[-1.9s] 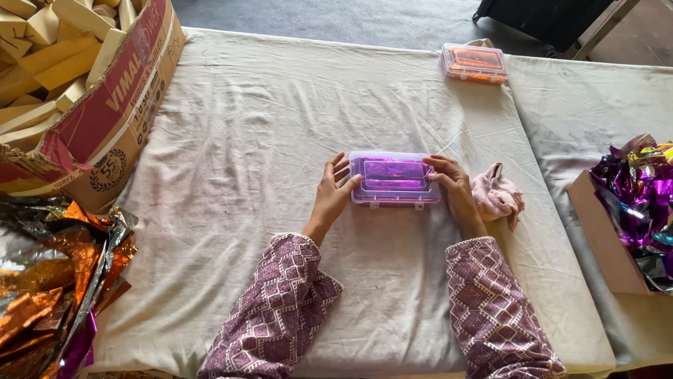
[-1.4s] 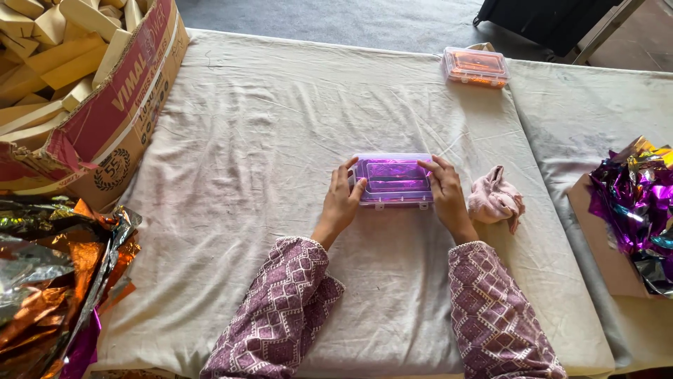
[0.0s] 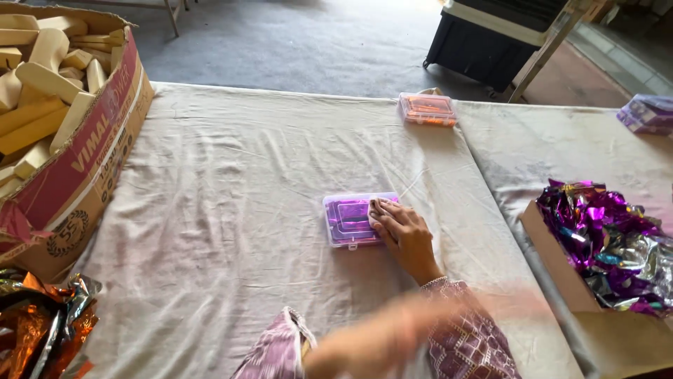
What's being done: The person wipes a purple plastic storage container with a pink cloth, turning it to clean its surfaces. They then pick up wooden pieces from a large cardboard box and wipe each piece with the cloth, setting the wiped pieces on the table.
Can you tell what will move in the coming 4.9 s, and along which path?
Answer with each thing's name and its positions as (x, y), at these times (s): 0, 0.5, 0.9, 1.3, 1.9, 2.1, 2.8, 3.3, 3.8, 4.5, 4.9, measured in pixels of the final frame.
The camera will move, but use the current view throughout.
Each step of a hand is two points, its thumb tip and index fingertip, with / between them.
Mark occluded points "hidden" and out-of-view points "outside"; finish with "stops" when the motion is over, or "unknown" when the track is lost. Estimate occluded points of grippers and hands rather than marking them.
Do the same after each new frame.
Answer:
pink cloth: (377, 213) (381, 211) (392, 209) (420, 200) (416, 195) (412, 196) (415, 211) (424, 240) (425, 241) (421, 242) (416, 237)
left hand: (469, 277)/(491, 210) outside/(588, 358) (452, 303)/(461, 222) (393, 240)/(395, 221) (393, 245)/(396, 221) (392, 241)/(396, 221) (394, 241)/(398, 221) (398, 240)/(398, 220) (392, 239)/(399, 217) (392, 240)/(398, 214) (386, 235)/(397, 211)
right hand: (376, 224)/(374, 212) (381, 224)/(380, 213) (398, 223)/(394, 211) (426, 211)/(421, 196) (417, 207)/(415, 195) (414, 209)/(410, 196) (420, 216)/(413, 200) (406, 225)/(408, 217) (412, 225)/(412, 217) (408, 238)/(402, 210) (401, 235)/(400, 208)

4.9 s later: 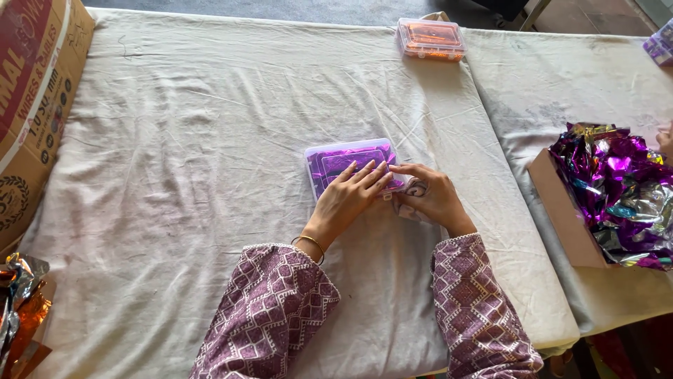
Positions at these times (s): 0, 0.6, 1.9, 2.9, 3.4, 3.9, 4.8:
pink cloth: (411, 199) (410, 202) (414, 202) (423, 215) (413, 222) (412, 208) (406, 210)
left hand: (378, 196)/(389, 171) (383, 199)/(385, 175) (335, 178)/(308, 137) (376, 179)/(377, 155) (376, 182)/(376, 163) (324, 192)/(337, 170) (382, 205)/(387, 167)
right hand: (394, 197)/(393, 167) (389, 200)/(390, 170) (397, 187)/(397, 164) (404, 199)/(396, 189) (393, 206)/(382, 191) (398, 187)/(395, 173) (396, 191)/(394, 182)

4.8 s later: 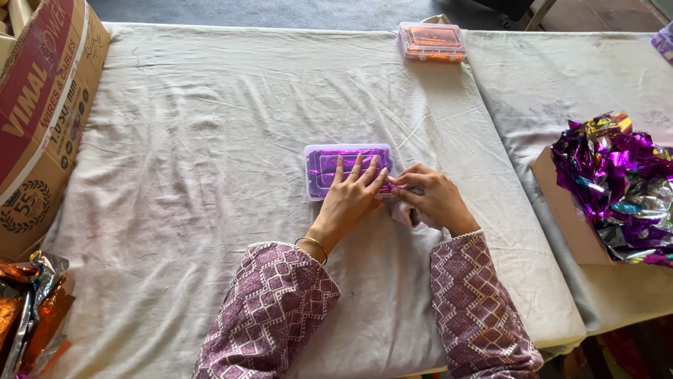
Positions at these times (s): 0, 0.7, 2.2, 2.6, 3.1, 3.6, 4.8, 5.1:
pink cloth: (405, 210) (425, 179) (318, 184) (360, 164) (379, 160) (327, 177) (327, 177) (375, 171)
left hand: (382, 205)/(385, 168) (344, 217)/(310, 152) (331, 195)/(288, 159) (340, 209)/(284, 160) (344, 211)/(284, 161) (337, 209)/(290, 158) (340, 207)/(295, 159) (344, 207)/(304, 156)
right hand: (395, 191)/(393, 182) (435, 161)/(432, 155) (311, 191)/(304, 169) (362, 167)/(365, 150) (376, 169)/(378, 150) (327, 189)/(321, 165) (324, 190)/(322, 165) (372, 175)/(371, 156)

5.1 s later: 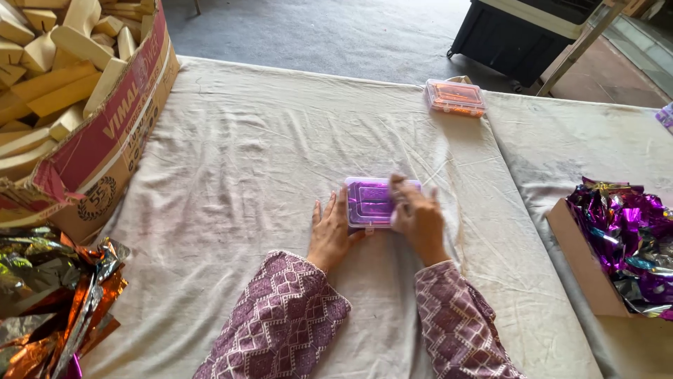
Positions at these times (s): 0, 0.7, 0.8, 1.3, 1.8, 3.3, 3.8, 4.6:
clear plastic container with purple contents: (383, 203) (382, 205) (381, 206) (382, 204) (378, 204) (399, 118) (400, 94) (404, 95)
pink cloth: (400, 202) (409, 195) (390, 198) (413, 199) (399, 188) (410, 254) stops
left hand: (369, 234)/(338, 183) (370, 235)/(341, 185) (369, 235)/(341, 186) (370, 236)/(331, 185) (370, 235)/(336, 186) (392, 140)/(398, 122) (399, 127)/(400, 99) (423, 157)/(414, 122)
right hand: (397, 206)/(398, 188) (410, 198)/(410, 176) (390, 203)/(383, 185) (419, 205)/(417, 192) (402, 195)/(394, 177) (405, 274)/(398, 256) (404, 272)/(396, 268) (404, 273)/(398, 261)

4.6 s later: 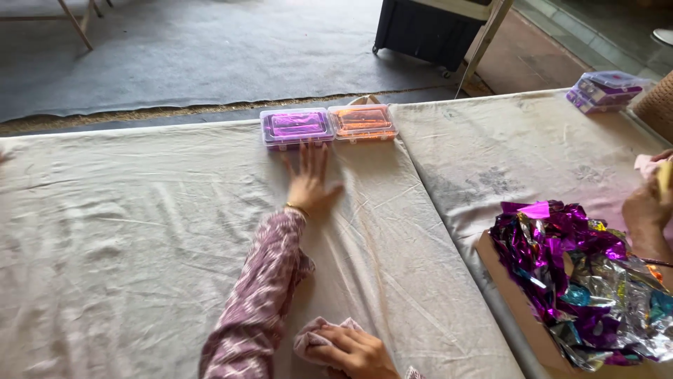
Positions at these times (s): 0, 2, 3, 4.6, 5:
pink cloth: (324, 340) (354, 215) (350, 234) (355, 227) (348, 226)
rounded wooden piece: hidden hidden hidden outside (211, 210)
rounded wooden piece: hidden hidden hidden outside (192, 170)
right hand: (320, 362)/(311, 349) (356, 227)/(361, 209) (355, 245)/(356, 230) (355, 230)/(355, 224) (345, 252)/(351, 237)

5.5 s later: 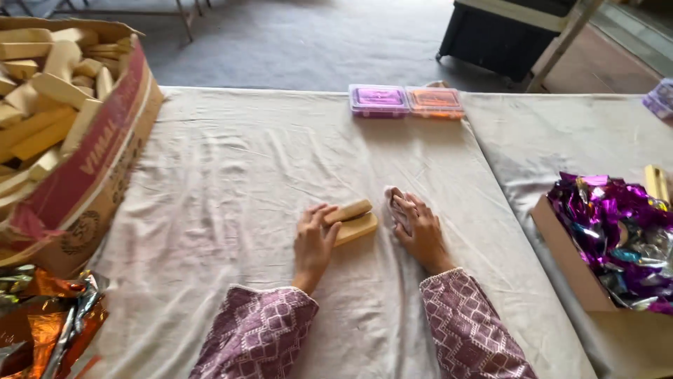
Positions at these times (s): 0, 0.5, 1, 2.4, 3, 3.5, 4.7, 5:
pink cloth: (397, 206) (401, 207) (370, 240) (375, 232) (358, 242) (358, 241) (384, 234) (362, 247)
rounded wooden piece: (355, 228) (358, 231) (362, 244) (367, 238) (378, 234) (377, 233) (370, 238) (377, 234)
left hand: (342, 226)/(335, 211) (348, 244)/(332, 228) (354, 256)/(342, 225) (357, 256)/(342, 214) (357, 256)/(346, 216) (357, 254)/(348, 220) (359, 256)/(343, 212) (359, 258)/(342, 210)
right hand: (399, 230)/(402, 201) (407, 226)/(404, 206) (367, 256)/(361, 233) (385, 250)/(378, 237) (373, 261)/(362, 246) (371, 260)/(360, 243) (387, 251)/(373, 242) (376, 259)/(366, 250)

